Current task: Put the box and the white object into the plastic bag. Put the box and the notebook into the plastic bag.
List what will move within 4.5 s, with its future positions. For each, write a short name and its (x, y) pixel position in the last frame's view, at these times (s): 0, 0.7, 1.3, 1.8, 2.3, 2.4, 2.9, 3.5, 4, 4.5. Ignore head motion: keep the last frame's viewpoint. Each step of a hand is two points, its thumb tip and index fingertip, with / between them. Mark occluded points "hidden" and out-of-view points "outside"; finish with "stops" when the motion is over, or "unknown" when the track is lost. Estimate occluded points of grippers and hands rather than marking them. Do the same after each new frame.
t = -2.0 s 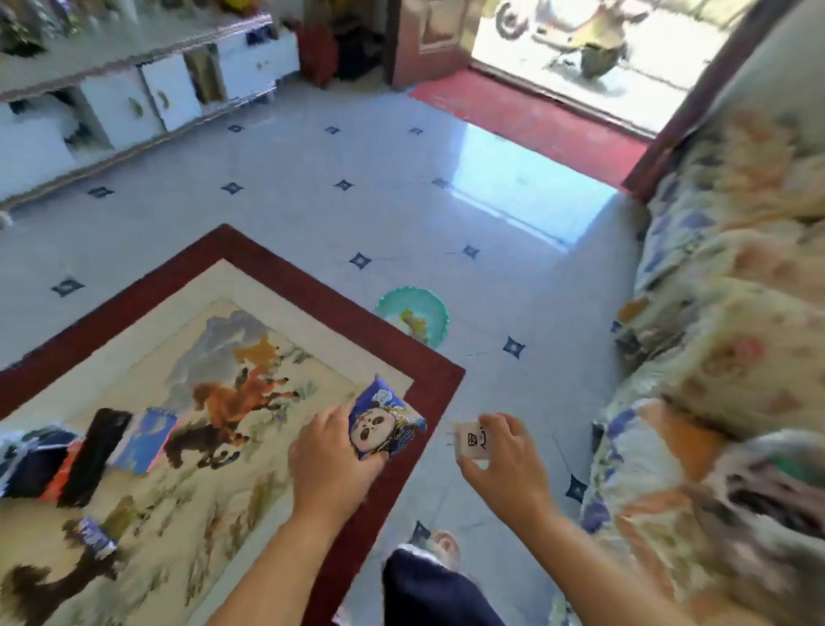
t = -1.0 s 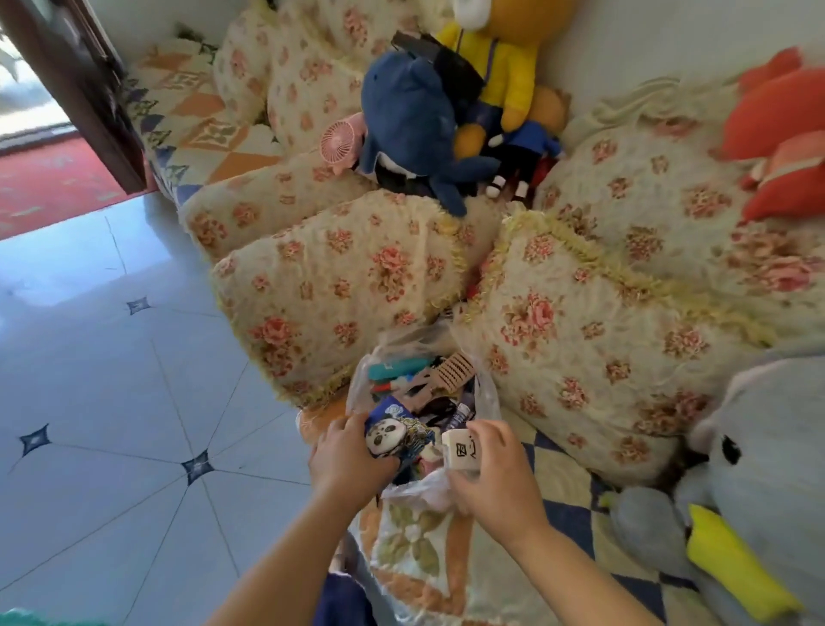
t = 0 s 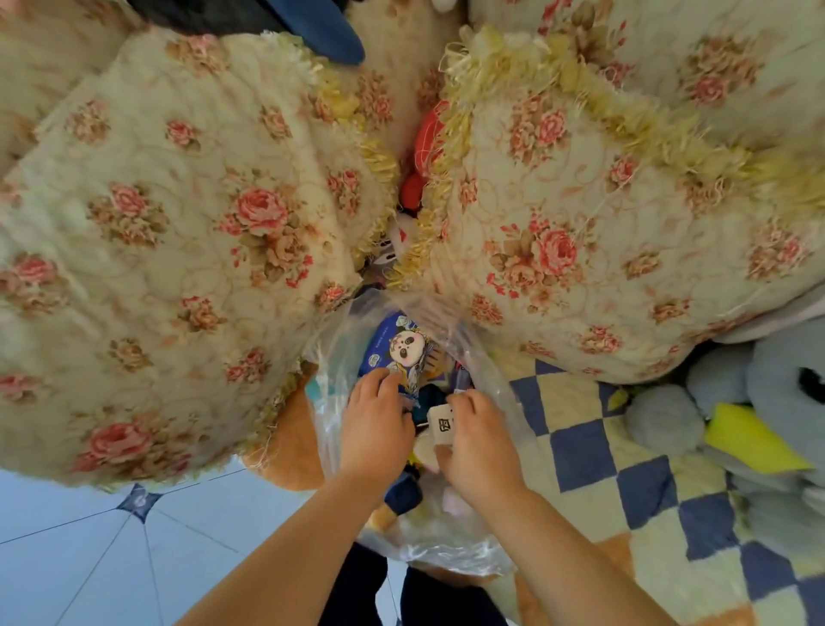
blue panda snack packet: (397, 348) (370, 335) stops
white charger plug: (442, 425) (415, 455) (410, 461) stops
left hand: (405, 396)/(396, 361) (410, 515)/(398, 460) outside outside outside outside outside outside outside outside
right hand: (435, 438)/(445, 391) (444, 523)/(426, 468) outside outside outside outside outside outside outside outside

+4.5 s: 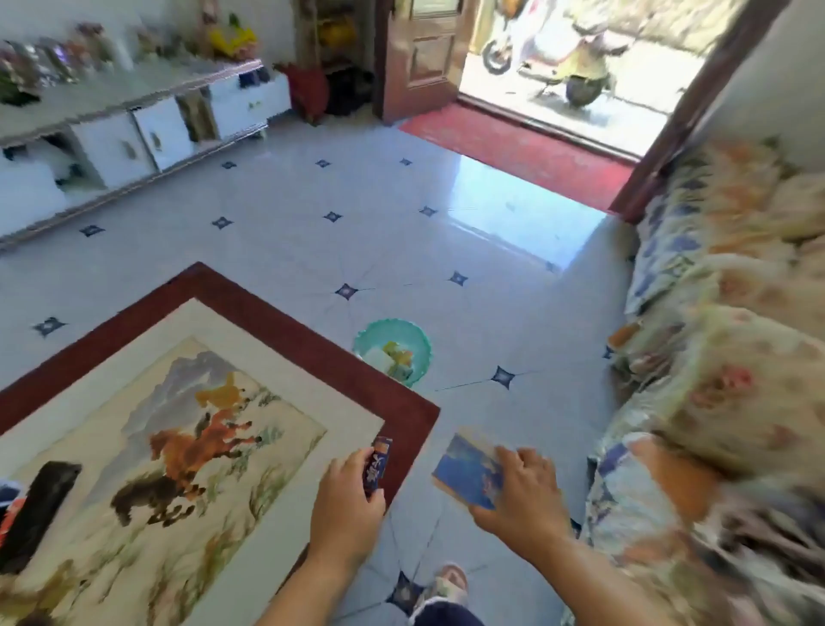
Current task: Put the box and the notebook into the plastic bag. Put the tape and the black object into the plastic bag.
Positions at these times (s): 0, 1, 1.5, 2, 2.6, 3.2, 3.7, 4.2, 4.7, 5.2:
blue spiral notebook: (467, 471) outside outside outside outside stops
small blue gum box: (376, 466) (816, 491) (801, 504) (814, 540) (808, 544) stops
left hand: (378, 480)/(372, 438) outside outside outside (819, 476)/(822, 465) (526, 444)/(503, 416) outside outside outside outside
right hand: (472, 497)/(491, 448) outside outside outside outside (597, 434)/(582, 399) (281, 614)/(254, 565) outside/(28, 623) (11, 518)/outside (46, 514)/(39, 511)

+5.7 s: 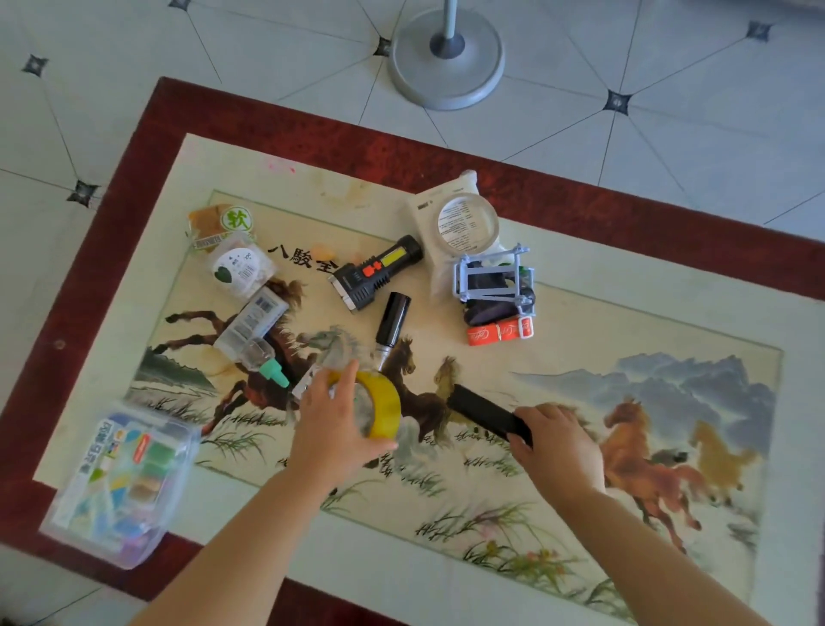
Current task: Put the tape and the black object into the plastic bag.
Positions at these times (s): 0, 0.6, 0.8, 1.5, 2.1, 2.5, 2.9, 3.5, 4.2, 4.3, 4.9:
yellow tape roll: (367, 404) outside outside hidden hidden outside outside outside outside outside outside
black stapler: (492, 416) outside outside hidden hidden outside outside outside stops
left hand: (400, 438)/(354, 352) outside outside unknown
right hand: (511, 421)/(509, 405) outside outside unknown

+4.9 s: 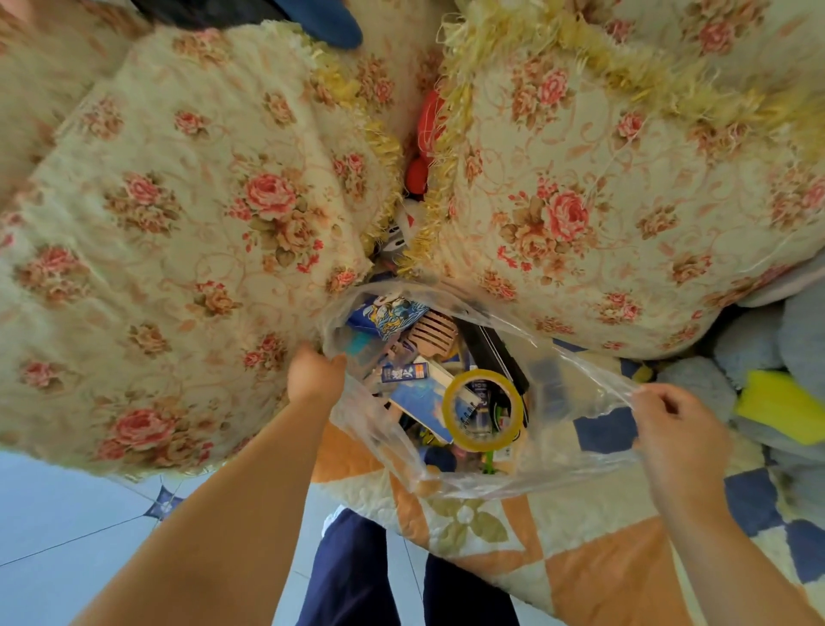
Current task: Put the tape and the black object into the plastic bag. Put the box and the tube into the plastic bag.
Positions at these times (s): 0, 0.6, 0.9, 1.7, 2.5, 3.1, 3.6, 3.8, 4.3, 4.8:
clear plastic bag: (458, 387) (466, 389) (472, 402) (514, 451) (509, 438) (543, 478) (593, 513) (593, 513) (593, 513) hidden
left hand: (340, 351)/(313, 344) (346, 356)/(330, 337) (361, 357)/(344, 334) (410, 347)/(430, 363) (400, 431)/(376, 390) (486, 464)/(463, 394) (687, 546)/(681, 467) (754, 573)/(762, 500) outside outside
right hand: (641, 389)/(632, 407) (637, 404)/(619, 400) (641, 415)/(626, 410) (733, 398)/(721, 400) (672, 406)/(667, 377) (717, 419)/(730, 365) (789, 548)/(787, 491) outside outside outside

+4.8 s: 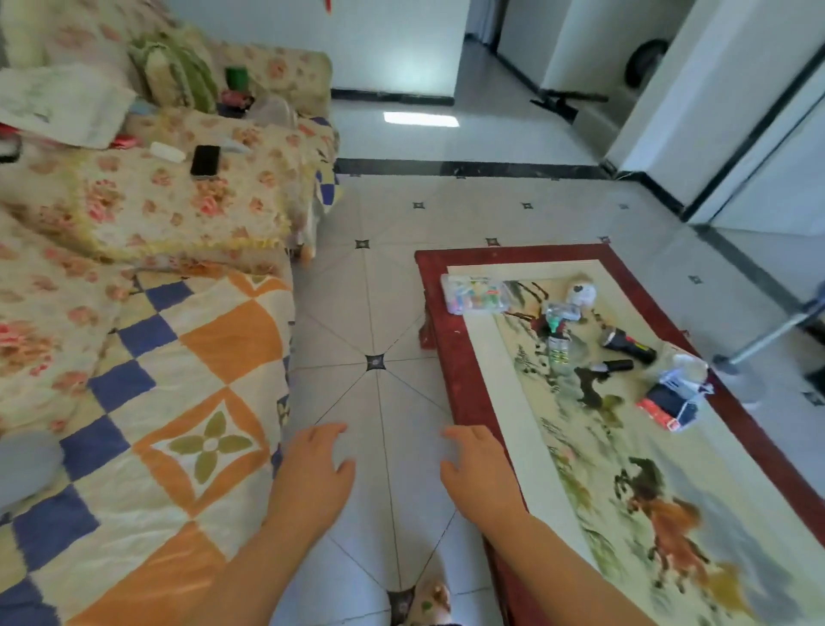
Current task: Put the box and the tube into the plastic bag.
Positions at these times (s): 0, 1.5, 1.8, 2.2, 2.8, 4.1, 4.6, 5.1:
clear plastic marker box: (476, 294) (476, 294) (476, 294) (475, 295) (524, 290) hidden hidden hidden
pill blister pack: (558, 351) (558, 351) (556, 348) (547, 354) (557, 341) outside hidden hidden
left hand: (348, 450)/(342, 416) (479, 296)/(477, 285) (464, 334)/(470, 319) (464, 328)/(474, 320) (506, 291)/(513, 286) unknown
right hand: (444, 454)/(441, 421) (544, 336)/(549, 335) (547, 351)/(562, 343) (545, 356)/(554, 350) (562, 343)/(563, 339) outside unknown

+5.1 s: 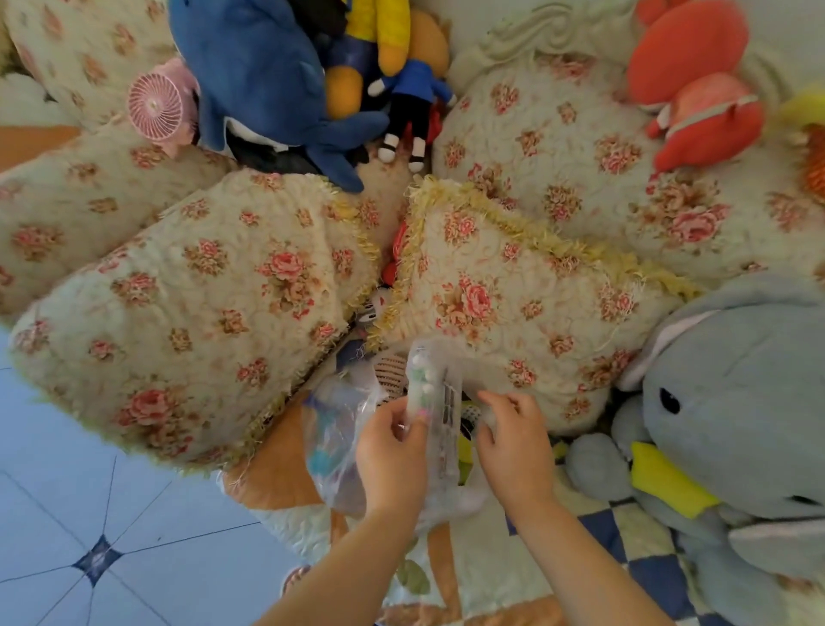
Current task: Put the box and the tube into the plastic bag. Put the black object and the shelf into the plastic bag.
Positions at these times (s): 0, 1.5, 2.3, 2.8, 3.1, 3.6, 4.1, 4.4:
clear plastic marker box: (433, 419) (417, 437) hidden hidden hidden hidden hidden hidden
left hand: (419, 405)/(418, 405) (402, 475)/(398, 433) unknown
right hand: (485, 422)/(481, 391) (437, 474)/(423, 450) unknown

